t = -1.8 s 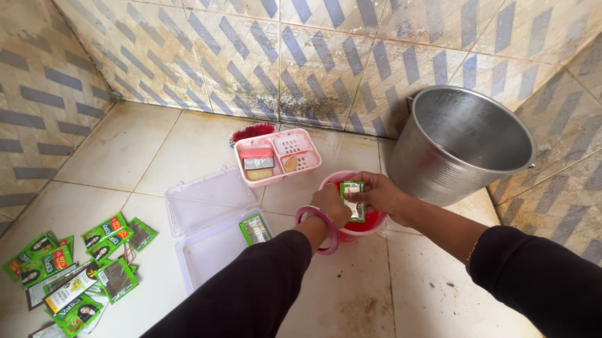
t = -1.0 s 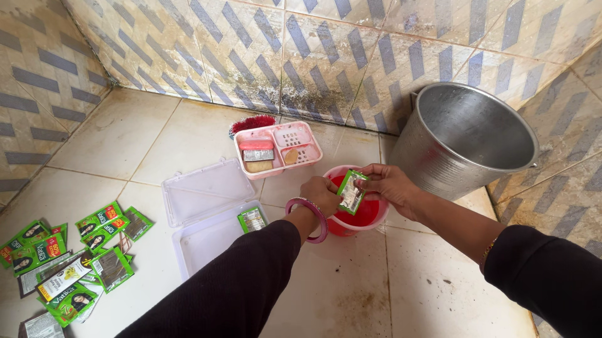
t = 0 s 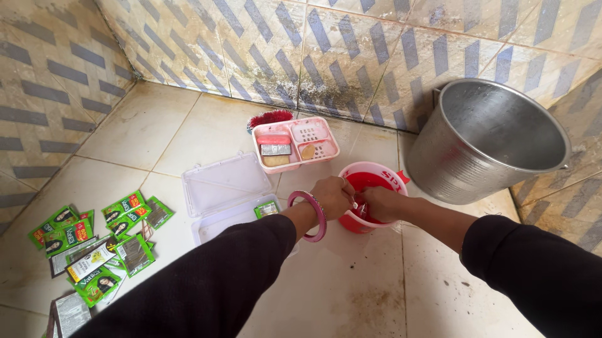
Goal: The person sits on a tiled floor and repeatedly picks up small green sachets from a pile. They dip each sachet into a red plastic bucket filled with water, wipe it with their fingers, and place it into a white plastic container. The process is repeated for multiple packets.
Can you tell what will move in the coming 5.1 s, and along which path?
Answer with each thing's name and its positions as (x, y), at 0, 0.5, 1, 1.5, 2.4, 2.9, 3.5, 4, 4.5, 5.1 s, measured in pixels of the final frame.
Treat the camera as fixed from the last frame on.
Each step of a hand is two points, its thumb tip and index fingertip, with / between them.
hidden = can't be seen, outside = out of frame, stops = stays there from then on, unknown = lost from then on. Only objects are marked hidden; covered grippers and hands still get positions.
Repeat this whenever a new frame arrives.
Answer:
green shampoo sachet: (361, 207) (360, 189) (365, 186) (378, 201) (376, 192) (357, 179) (357, 189) (353, 192) (338, 185) (344, 172)
left hand: (349, 203)/(351, 198) (325, 229)/(341, 219) (320, 233)/(345, 216) (316, 232)/(342, 216) (322, 229)/(338, 217) (336, 191)/(339, 187) (345, 185)/(344, 184) (326, 183)/(332, 184) (318, 189)/(313, 186) (341, 185)/(332, 186)
right hand: (366, 221)/(356, 206) (375, 186)/(361, 181) (377, 182)/(366, 178) (388, 205)/(379, 179) (383, 191)/(374, 175) (377, 175)/(373, 165) (355, 194)/(355, 187) (369, 197)/(368, 188) (393, 205)/(392, 200) (341, 163)/(335, 174)

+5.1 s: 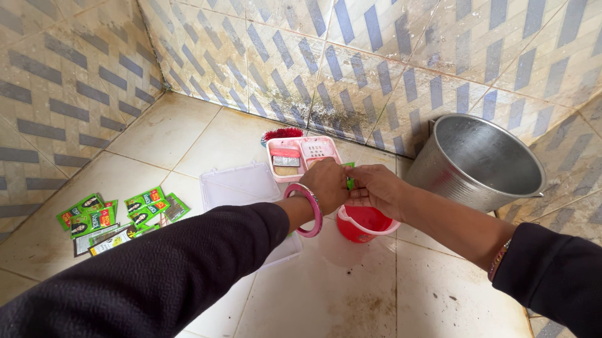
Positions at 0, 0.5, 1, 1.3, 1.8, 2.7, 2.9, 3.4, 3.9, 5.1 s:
green shampoo sachet: (349, 177) (339, 188) (331, 197) (315, 196) (308, 203) (281, 212) (278, 214) (276, 215) (277, 214) (281, 215)
left hand: (346, 189)/(338, 189) (335, 183)/(322, 175) (292, 191)/(284, 183) (284, 194)/(282, 197) (291, 204)/(293, 203) (269, 212)/(279, 214) (266, 213)/(273, 217) (269, 211)/(272, 215) (269, 214)/(271, 216) (274, 224)/(272, 227)
right hand: (347, 169)/(341, 179) (346, 185)/(342, 183) (335, 193)/(328, 190) (323, 198)/(323, 189) (315, 201)/(314, 193) (297, 213)/(291, 201) (294, 214)/(290, 205) (291, 220)/(281, 206) (289, 218)/(282, 205) (295, 221)/(281, 216)

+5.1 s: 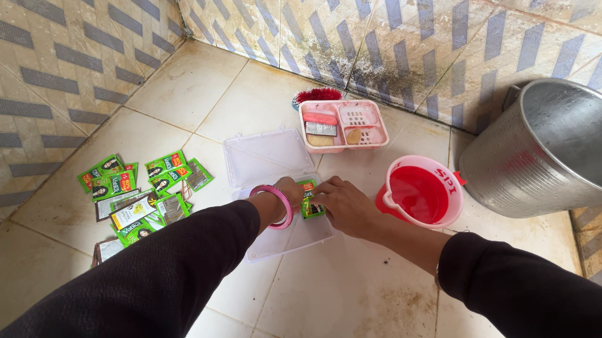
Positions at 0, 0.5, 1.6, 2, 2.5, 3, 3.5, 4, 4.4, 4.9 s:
green shampoo sachet: (310, 199) (310, 199) (308, 212) stops
green shampoo sachet: (172, 208) (172, 208) (172, 208) (172, 208) (166, 226) (200, 197) (294, 168) (378, 175) (415, 180) (420, 178)
left hand: (299, 205)/(296, 207) (284, 211)/(283, 208) (186, 188)/(194, 190) (163, 202)/(178, 187) (178, 217)/(188, 199) (189, 196)/(204, 190) (279, 176)/(278, 165) (355, 165)/(347, 162) (383, 178)/(388, 179) (402, 178)/(399, 174)
right hand: (327, 210)/(312, 203) (329, 212)/(312, 205) (239, 218)/(223, 212) (214, 250)/(199, 244) (215, 238)/(187, 224) (222, 201)/(210, 190) (307, 167)/(313, 141) (384, 176)/(379, 158) (420, 174)/(414, 163) (419, 159)/(413, 160)

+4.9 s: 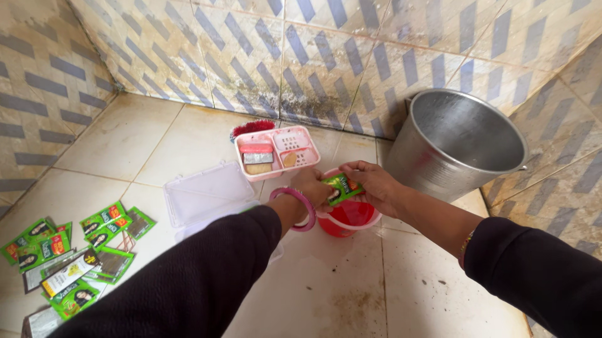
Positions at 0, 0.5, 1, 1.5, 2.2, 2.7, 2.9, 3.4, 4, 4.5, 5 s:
green shampoo sachet: (342, 187) (346, 188) (351, 202) hidden hidden hidden (356, 214) (345, 188) (347, 204) (347, 177) (338, 174)
left hand: (333, 188)/(331, 185) (329, 191)/(335, 185) (339, 202)/(342, 199) (338, 232)/(335, 228) (333, 233)/(340, 224) (343, 235)/(340, 228) (341, 212)/(342, 204) (329, 197)/(332, 192) (335, 202)/(331, 192) (339, 194)/(345, 187) (330, 193)/(337, 188)
right hand: (344, 169)/(341, 171) (351, 175)/(341, 176) (360, 194)/(345, 191) (346, 212)/(341, 204) (352, 223)/(341, 211) (347, 218)/(347, 215) (353, 213)/(343, 204) (349, 192)/(347, 183) (349, 205)/(344, 198) (345, 173)/(344, 167) (340, 191)/(337, 170)

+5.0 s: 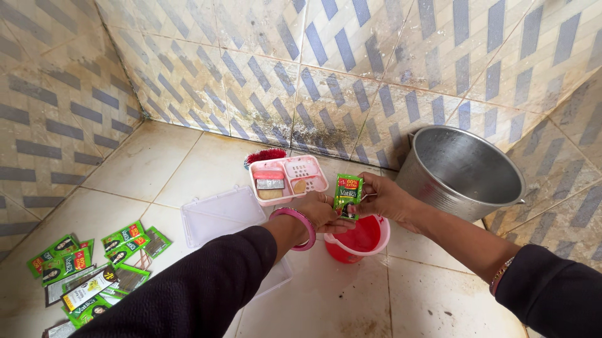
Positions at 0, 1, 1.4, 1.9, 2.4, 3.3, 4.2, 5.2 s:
green shampoo sachet: (347, 196) (352, 205) (354, 202) (352, 201) (354, 200) (350, 200) (334, 194) (328, 198)
left hand: (339, 214)/(346, 209) (349, 188)/(349, 188) (348, 187)/(350, 187) (348, 189)/(349, 189) (349, 188)/(348, 189) (344, 191)/(343, 193) (328, 178)/(325, 183) (326, 179)/(324, 181)
right hand: (348, 212)/(346, 192) (356, 195)/(356, 198) (353, 202)/(355, 203) (350, 217)/(347, 208) (346, 211)/(348, 212) (347, 219)/(362, 209) (367, 207)/(364, 206) (337, 203)/(336, 210)

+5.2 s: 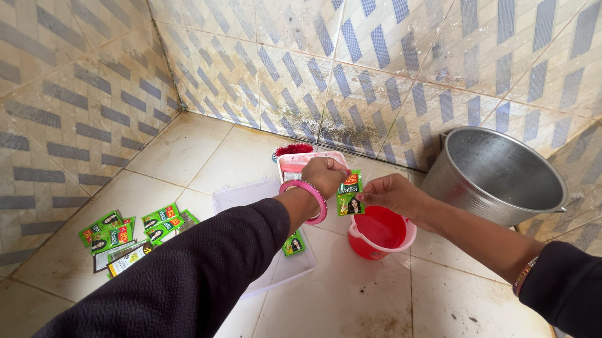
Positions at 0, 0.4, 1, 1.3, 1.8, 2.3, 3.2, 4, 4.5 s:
green shampoo sachet: (350, 192) (346, 184) (355, 189) (352, 192) (366, 186) (362, 193) (343, 202) (309, 221) (296, 234)
left hand: (348, 174)/(346, 177) (343, 165)/(339, 168) (345, 193)/(337, 184) (350, 185)/(344, 195) (339, 206)/(332, 205) (327, 200)/(334, 202) (324, 202)/(325, 195) (292, 203)/(298, 204) (279, 224)/(281, 219)
right hand: (358, 198)/(357, 205) (370, 228)/(367, 225) (364, 180)/(364, 185) (361, 175)/(360, 182) (375, 175)/(376, 177) (371, 180)/(372, 188) (359, 204)/(357, 203) (328, 231)/(325, 225) (311, 241)/(309, 238)

